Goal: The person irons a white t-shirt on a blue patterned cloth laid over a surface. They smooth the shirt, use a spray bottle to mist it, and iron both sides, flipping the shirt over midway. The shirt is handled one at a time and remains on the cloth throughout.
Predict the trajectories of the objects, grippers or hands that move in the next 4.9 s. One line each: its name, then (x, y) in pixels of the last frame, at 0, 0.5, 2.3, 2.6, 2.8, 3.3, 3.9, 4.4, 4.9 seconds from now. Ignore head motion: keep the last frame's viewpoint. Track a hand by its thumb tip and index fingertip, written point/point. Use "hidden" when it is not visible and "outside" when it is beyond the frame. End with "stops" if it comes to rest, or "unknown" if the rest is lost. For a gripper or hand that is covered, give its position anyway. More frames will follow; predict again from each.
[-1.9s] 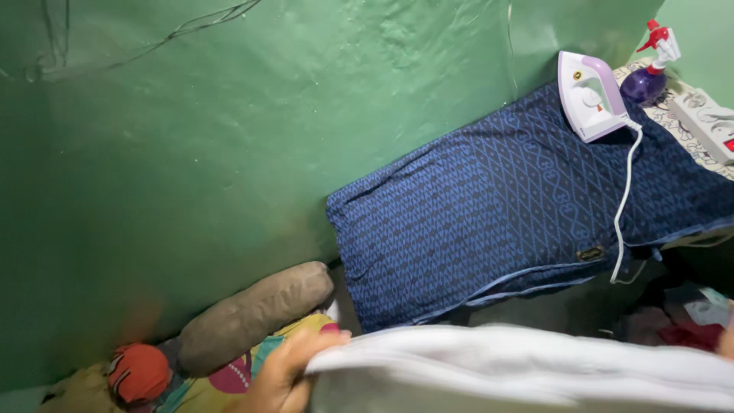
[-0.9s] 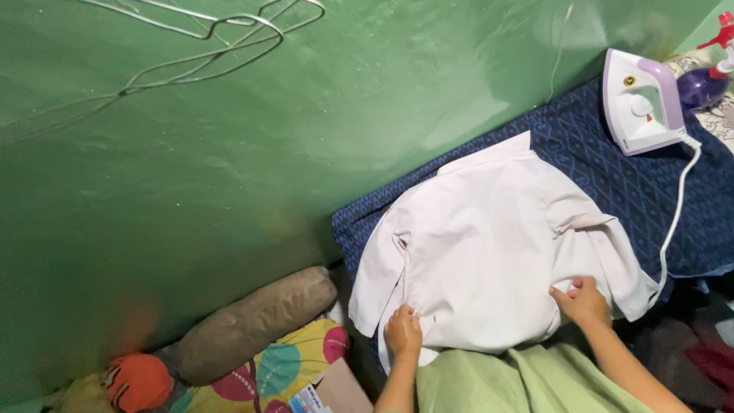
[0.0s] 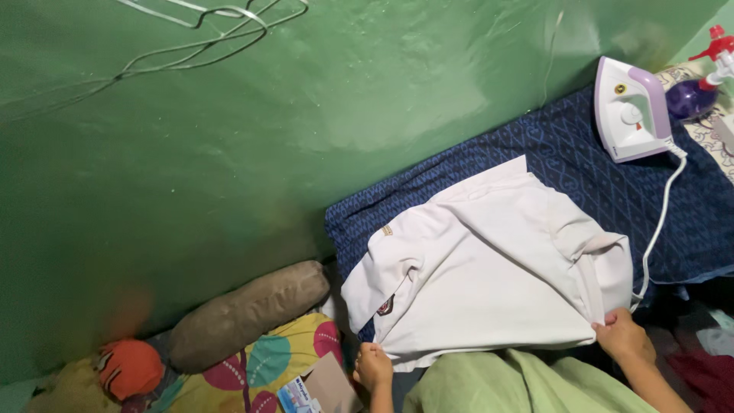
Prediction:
white short-sleeved shirt: (495, 270) (495, 274) (496, 251) (491, 257) (490, 258) (489, 264) (494, 253) (495, 254) (487, 250)
white and lilac iron: (632, 111) (632, 111) hidden (625, 178) (523, 261) (528, 241) (529, 251) (539, 234) (530, 210)
left hand: (379, 344)/(374, 342) (391, 233)/(383, 230) (365, 230)/(361, 223) (392, 248)/(382, 249) (421, 270)/(407, 271) (405, 245)/(402, 244) (440, 221)/(433, 218) (481, 191)/(483, 188) (453, 186)/(447, 179)
right hand: (592, 323)/(606, 315) (602, 212)/(616, 205) unknown

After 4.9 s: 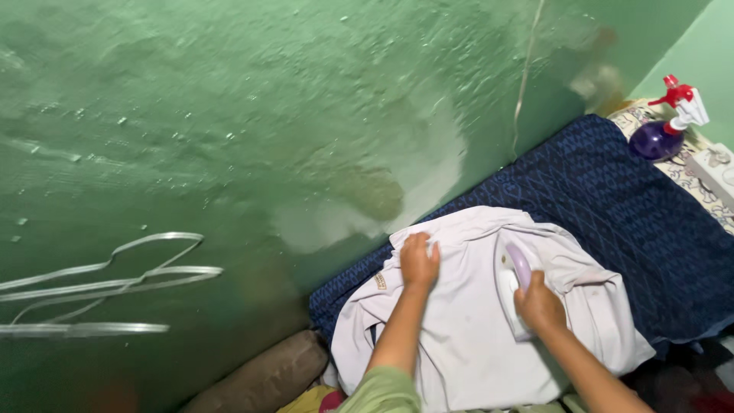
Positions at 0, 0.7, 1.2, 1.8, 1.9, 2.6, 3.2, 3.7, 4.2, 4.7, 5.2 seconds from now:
white short-sleeved shirt: (482, 310) (496, 307) (494, 308) (499, 306) (503, 307) (498, 307) (499, 305) (498, 308) (497, 301) (497, 302) (496, 308)
white and lilac iron: (517, 285) (512, 318) (496, 305) (479, 322) (478, 334) (466, 323) (462, 317) (472, 331) (484, 345) (471, 318) (474, 282)
left hand: (437, 245)/(430, 237) (398, 256)/(394, 259) (397, 258)/(391, 261) (387, 306)/(386, 315) (396, 310)/(405, 314) (361, 313)/(372, 313) (359, 321)/(371, 323) (355, 320)/(367, 322) (396, 319)/(399, 321) (438, 343)/(426, 344) (432, 354)/(428, 356)
right hand: (522, 287)/(538, 276) (517, 321)/(533, 308) (500, 310)/(514, 296) (483, 335)/(493, 319) (478, 341)/(488, 328) (467, 332)/(477, 318) (459, 326)/(466, 315) (477, 340)/(479, 328) (492, 350)/(491, 339) (479, 323)/(478, 306) (477, 281)/(480, 269)

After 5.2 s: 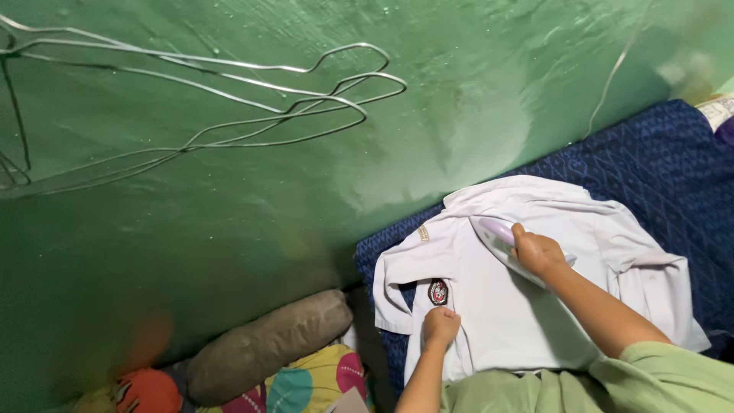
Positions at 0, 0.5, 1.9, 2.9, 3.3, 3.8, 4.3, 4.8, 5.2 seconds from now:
white and lilac iron: (512, 248) (538, 250) (567, 249) (554, 238) (536, 280) (527, 296) (491, 276) (477, 275) (489, 285)
left hand: (459, 313)/(454, 316) (463, 307)/(457, 310) (489, 314)/(477, 267) (404, 258)/(409, 262) (397, 262)/(408, 264) (391, 263)/(404, 263) (396, 263)/(410, 265) (398, 262)/(415, 264) (396, 270)/(404, 270)
right hand: (515, 247)/(519, 236) (548, 253)/(554, 241) (576, 253)/(590, 244) (560, 242)/(575, 234) (544, 283)/(558, 273) (526, 294)/(544, 290) (489, 279)/(503, 273) (473, 273)/(484, 269) (483, 291)/(492, 284)

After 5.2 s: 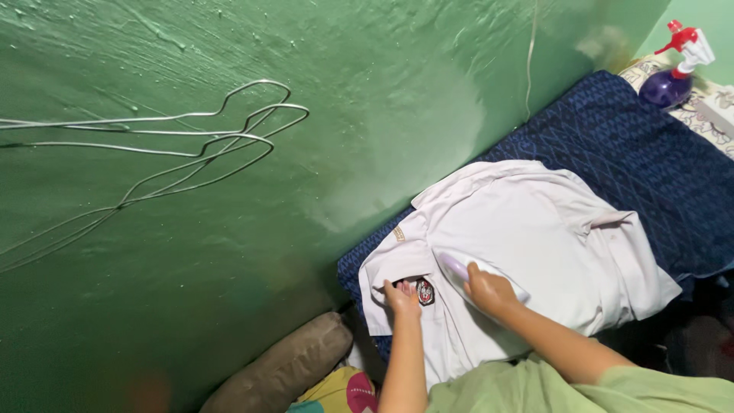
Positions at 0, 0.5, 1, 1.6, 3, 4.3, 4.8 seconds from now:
white and lilac iron: (473, 278) (526, 277) (553, 247) (532, 266) (517, 298) (523, 238) (551, 267)
left hand: (383, 279)/(392, 278) (494, 297)/(469, 262) (488, 303)/(465, 263) (456, 311)/(442, 308) (453, 325)/(450, 322) (500, 305)/(460, 279) (502, 308)/(461, 284)
right hand: (467, 284)/(475, 276) (531, 277)/(546, 269) (556, 249)/(572, 238) (539, 273)/(548, 262) (525, 300)/(525, 283) (530, 238)/(533, 226) (562, 271)/(566, 255)

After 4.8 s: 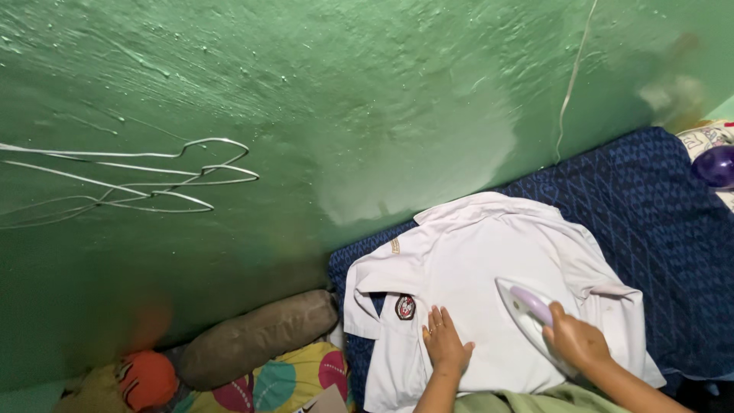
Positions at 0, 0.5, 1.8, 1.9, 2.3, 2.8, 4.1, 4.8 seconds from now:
white short-sleeved shirt: (495, 296) (488, 298) (491, 317) (491, 320) (491, 321) (494, 320) (493, 326) (488, 327)
white and lilac iron: (536, 321) (535, 308) (525, 302) (522, 298) (508, 299) (497, 299) (531, 333) (562, 321)
left hand: (472, 346)/(439, 310) (430, 217)/(407, 217) (444, 324)/(436, 321) (444, 326)/(437, 324) (442, 330)/(438, 330) (443, 331)/(439, 330) (432, 315)/(430, 314) (442, 320)/(438, 324)
right hand: (546, 329)/(556, 314) (544, 311)/(553, 301) (528, 309)/(544, 303) (528, 306)/(544, 300) (512, 308)/(529, 306) (499, 305)/(517, 306) (539, 340)/(555, 333) (580, 334)/(591, 325)

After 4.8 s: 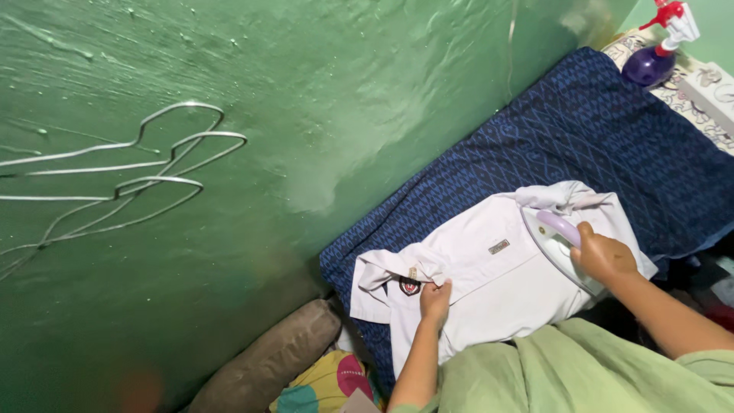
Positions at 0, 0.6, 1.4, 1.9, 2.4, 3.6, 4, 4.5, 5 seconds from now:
white short-sleeved shirt: (493, 273) (496, 264) (495, 265) (493, 267) (493, 267) (508, 255) stops
white and lilac iron: (559, 243) (508, 270) (542, 249) (534, 265) (554, 270) (573, 100) (582, 88) (572, 95) (592, 115)
left hand: (449, 281)/(447, 286) (448, 297)/(437, 289) (446, 302)/(433, 291) (441, 296)/(428, 287) (438, 297)/(435, 295) (454, 282)/(449, 275) (455, 280)/(451, 273) stops
right hand: (578, 248)/(585, 237) (524, 276)/(504, 261) (564, 247)/(541, 231) (549, 271)/(544, 250) (570, 269)/(569, 254) (581, 113)/(593, 97) (593, 106)/(604, 92) (582, 106)/(594, 90) (595, 115)/(609, 96)

